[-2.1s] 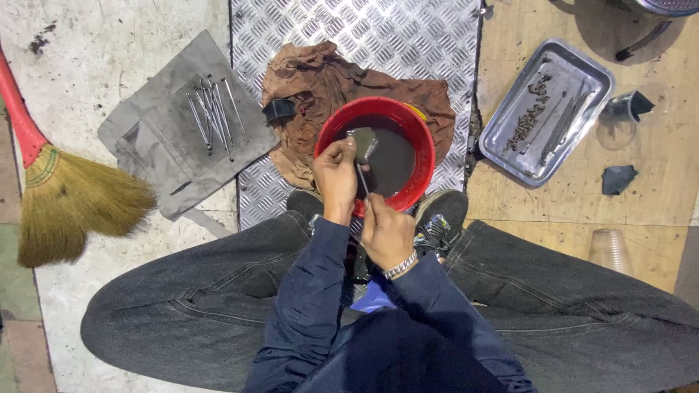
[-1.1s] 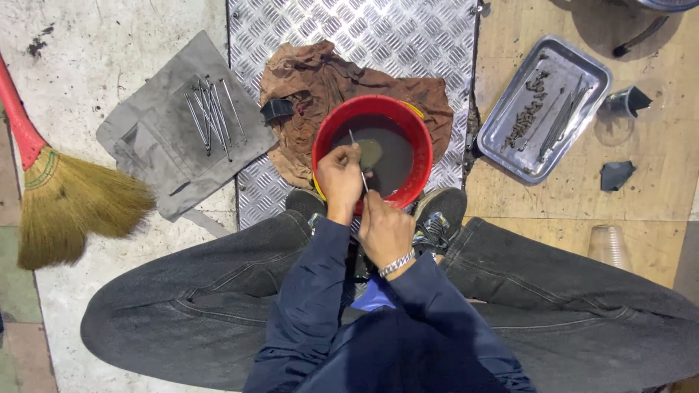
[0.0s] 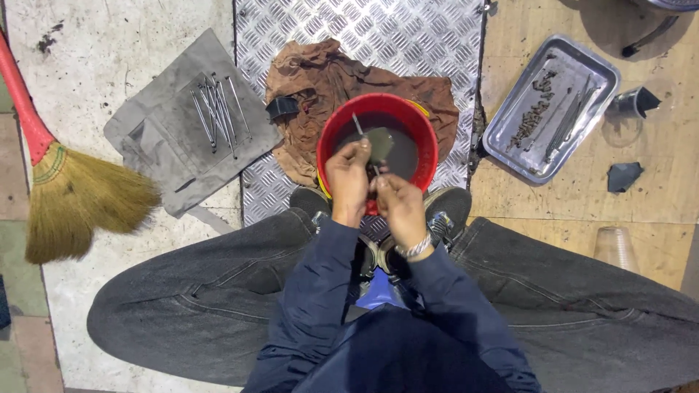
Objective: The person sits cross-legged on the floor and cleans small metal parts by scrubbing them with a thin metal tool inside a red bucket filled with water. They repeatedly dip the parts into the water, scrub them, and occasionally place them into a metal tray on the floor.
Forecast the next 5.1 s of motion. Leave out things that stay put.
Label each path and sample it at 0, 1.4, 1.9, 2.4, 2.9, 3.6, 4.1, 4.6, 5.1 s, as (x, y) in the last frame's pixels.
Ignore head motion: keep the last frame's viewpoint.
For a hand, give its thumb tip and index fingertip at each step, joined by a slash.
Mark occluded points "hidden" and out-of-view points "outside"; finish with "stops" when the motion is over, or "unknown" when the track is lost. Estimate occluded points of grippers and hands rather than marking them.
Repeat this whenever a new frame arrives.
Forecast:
thin metal spoke: (368, 151) (377, 153) (378, 151) (369, 161) (363, 177) (364, 162) (363, 177) (369, 157) (366, 164)
wet dark sandpaper piece: (378, 144) (389, 150) (391, 151) (380, 151) (362, 140) (369, 139) (365, 143) (381, 150) (374, 147)
left hand: (364, 142)/(372, 146) (378, 147)/(383, 149) (377, 148)/(384, 153) (365, 144)/(373, 151) (346, 138)/(355, 143) (350, 135)/(358, 141) (349, 140)/(356, 146) (369, 145)/(375, 150) (360, 143)/(366, 148)
right hand: (384, 182)/(372, 189) (383, 185)/(377, 185) (386, 181)/(379, 181) (379, 192)/(374, 192) (372, 202)/(362, 212) (377, 188)/(368, 196) (368, 201)/(368, 200) (377, 186)/(372, 185) (373, 193)/(371, 192)

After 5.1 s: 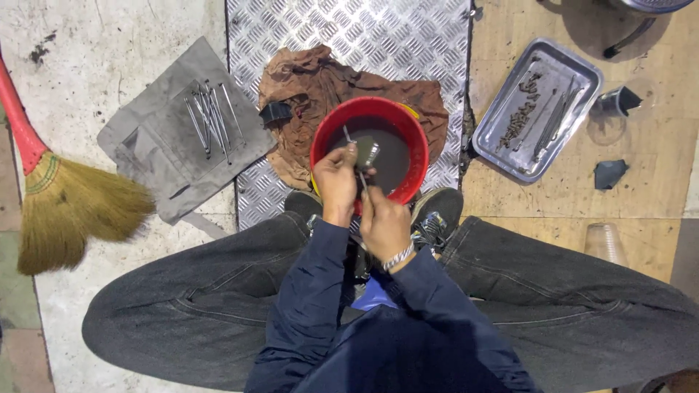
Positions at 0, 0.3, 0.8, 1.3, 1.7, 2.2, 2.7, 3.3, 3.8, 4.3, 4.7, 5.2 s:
thin metal spoke: (358, 167) (357, 161) (356, 175) (358, 172) (359, 175) (365, 163) (364, 168) (364, 166) (360, 173) (378, 155) (373, 151) (371, 187)
wet dark sandpaper piece: (366, 150) (364, 146) (354, 142) (359, 143) (361, 147) (374, 148) (372, 148) (370, 148) (325, 133) (329, 130) (345, 133) (355, 136)
left hand: (351, 146)/(357, 151) (348, 144)/(356, 149) (339, 138)/(347, 143) (342, 142)/(351, 147) (348, 145)/(353, 149) (360, 146)/(366, 151) (356, 145)/(364, 151) (355, 147)/(362, 151) (309, 134)/(319, 139) (319, 131)/(321, 134) (335, 134)/(335, 136) (340, 150)/(344, 132)
right hand: (366, 196)/(363, 194) (370, 189)/(358, 196) (369, 198)/(360, 204) (368, 197)/(359, 206) (366, 199)/(357, 205) (369, 191)/(368, 190) (372, 195)/(365, 199) (375, 190)/(363, 201) (379, 203)/(375, 202) (385, 192)/(378, 184) (381, 191)/(378, 184) (374, 164)/(368, 160)

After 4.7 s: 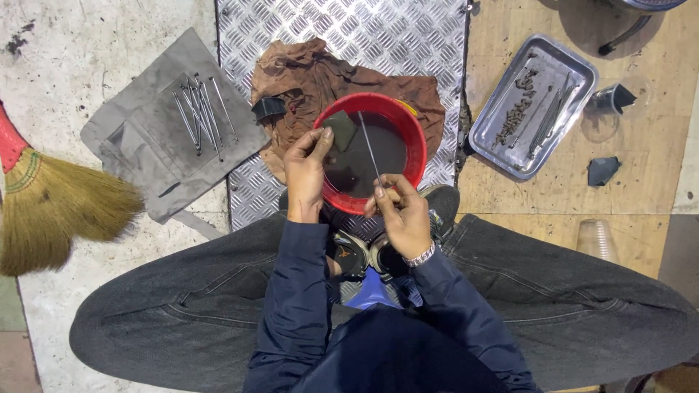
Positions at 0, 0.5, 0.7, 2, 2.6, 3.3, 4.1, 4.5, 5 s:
thin metal spoke: (369, 150) (366, 185) (373, 182) (377, 150) (362, 149) (356, 162) (352, 178) (353, 168) (350, 178)
wet dark sandpaper piece: (340, 130) (350, 133) (351, 136) (359, 150) (380, 159) (364, 154) (352, 148) (360, 152) (346, 154)
left hand: (330, 132)/(330, 134) (334, 148)/(338, 129) (352, 144)/(352, 134) (354, 154)/(354, 151) (368, 155)/(363, 152) (354, 148)/(360, 155) (337, 140)/(342, 146) (344, 144)/(351, 148) (334, 143)/(345, 150)
right hand: (378, 190)/(374, 183) (368, 162)/(363, 158) (376, 156)/(375, 143) (388, 179)/(382, 167) (379, 178)/(373, 183) (368, 191)/(358, 198) (363, 209)/(360, 202) (365, 199)/(358, 196) (361, 202)/(348, 212)

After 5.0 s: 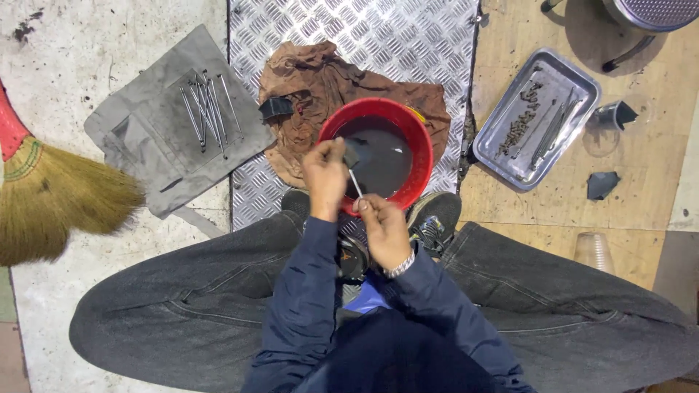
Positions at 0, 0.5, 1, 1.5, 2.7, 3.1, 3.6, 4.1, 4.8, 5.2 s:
left hand: (338, 143)/(349, 150) (333, 139)/(347, 149) (337, 143)/(350, 148) (341, 140)/(351, 148) (342, 142)/(355, 150) (344, 143)/(357, 148) (337, 140)/(348, 141) (331, 138)/(340, 144) (327, 132)/(338, 136) (342, 134)/(350, 140)
right hand: (362, 202)/(350, 211) (363, 198)/(353, 205) (364, 188)/(353, 196) (363, 197)/(353, 206) (369, 198)/(358, 202) (364, 188)/(352, 197) (374, 192)/(366, 196) (362, 202)/(353, 208) (370, 197)/(363, 197) (374, 197)/(362, 203)

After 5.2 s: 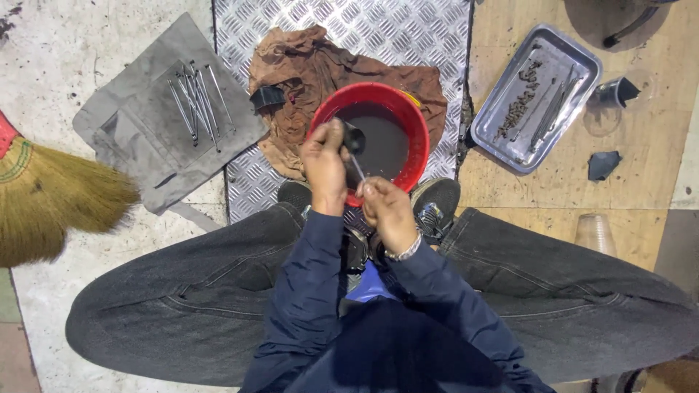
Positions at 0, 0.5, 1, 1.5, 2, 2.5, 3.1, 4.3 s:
thin metal spoke: (355, 163) (355, 159) (363, 141) (364, 132) (369, 127) (363, 129) (361, 156) (361, 165)
wet dark sandpaper piece: (353, 138) (356, 137) (374, 145) (377, 146) (383, 144) (374, 137) (359, 128) (359, 131)
left hand: (335, 123)/(344, 129) (341, 125)/(352, 131) (362, 135)/(370, 139) (366, 133)/(358, 136) (377, 147)/(373, 146) (367, 135)/(369, 139) (354, 128)/(355, 131) (351, 127)/(352, 133)
right hand: (370, 187)/(358, 193) (370, 183)/(361, 187) (379, 168)/(372, 174) (372, 176)/(363, 176) (380, 168)/(368, 175) (375, 164)/(363, 173) (372, 187)/(359, 197) (371, 203)/(363, 212)

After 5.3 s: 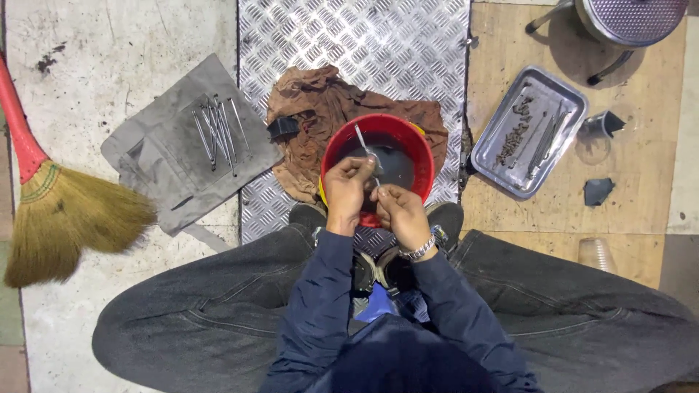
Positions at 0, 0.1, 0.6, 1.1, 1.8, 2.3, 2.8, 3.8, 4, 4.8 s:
thin metal spoke: (369, 162) (362, 179) (391, 153) (388, 166) (389, 168) (391, 169) (353, 163) hidden hidden hidden
wet dark sandpaper piece: (376, 164) (352, 152) (361, 150) (365, 165) (346, 170) (329, 174) (334, 171) (314, 153) (314, 153) hidden
folded black sandpaper piece: (283, 128) (283, 128) (283, 128) (283, 128) (283, 128) (283, 128) (283, 128) (283, 128) (286, 124) (343, 121)
left hand: (370, 159)/(371, 163) (348, 150)/(350, 152) (350, 148)/(350, 152) (361, 167)/(352, 161) (351, 164)/(354, 162) (324, 180)/(336, 173) (351, 172)/(353, 160) (310, 145)/(298, 136) (275, 141)/(279, 125) (347, 146)/(342, 135)
right hand: (384, 190)/(373, 198) (380, 199)/(369, 209) (402, 190)/(383, 190) (389, 200)/(383, 193) (401, 166)/(402, 165) (416, 206)/(411, 197) (371, 186)/(365, 180) (387, 165)/(383, 160) (432, 139)/(430, 136) (519, 168)/(528, 172)

